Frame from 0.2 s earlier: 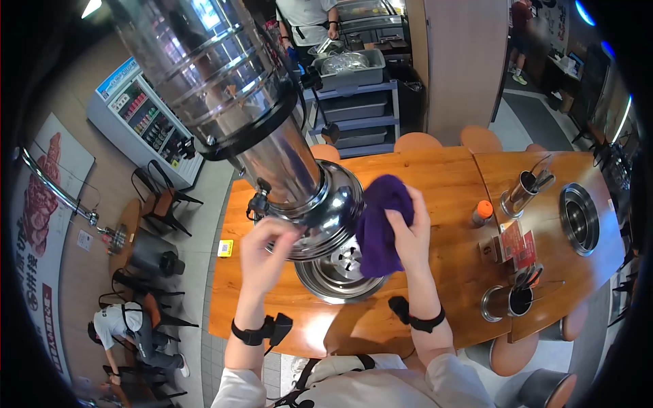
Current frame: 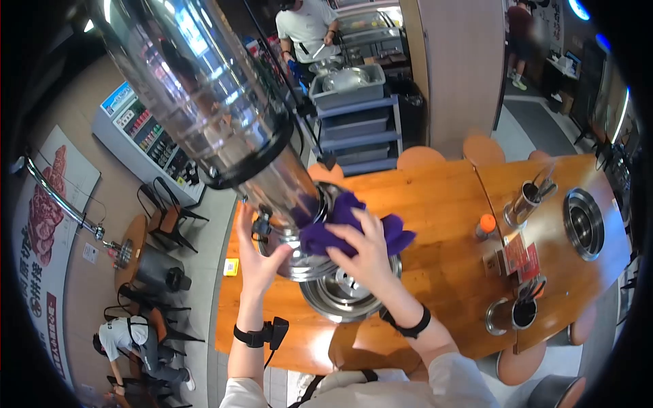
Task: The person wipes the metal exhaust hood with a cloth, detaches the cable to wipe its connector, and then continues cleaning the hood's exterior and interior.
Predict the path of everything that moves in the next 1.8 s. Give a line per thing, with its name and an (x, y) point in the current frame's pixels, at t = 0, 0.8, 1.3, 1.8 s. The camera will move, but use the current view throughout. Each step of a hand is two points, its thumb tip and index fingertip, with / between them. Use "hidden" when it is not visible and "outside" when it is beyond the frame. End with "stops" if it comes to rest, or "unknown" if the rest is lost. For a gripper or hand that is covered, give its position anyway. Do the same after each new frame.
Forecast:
purple cloth: (349, 228) (337, 191) (316, 181) (343, 236)
left hand: (290, 243)/(248, 209) (295, 239)/(261, 216) (297, 245)/(278, 233) (293, 238)/(266, 222)
right hand: (332, 250)/(333, 228) (309, 179)/(300, 177) (305, 181)/(296, 178) (339, 257)/(344, 233)

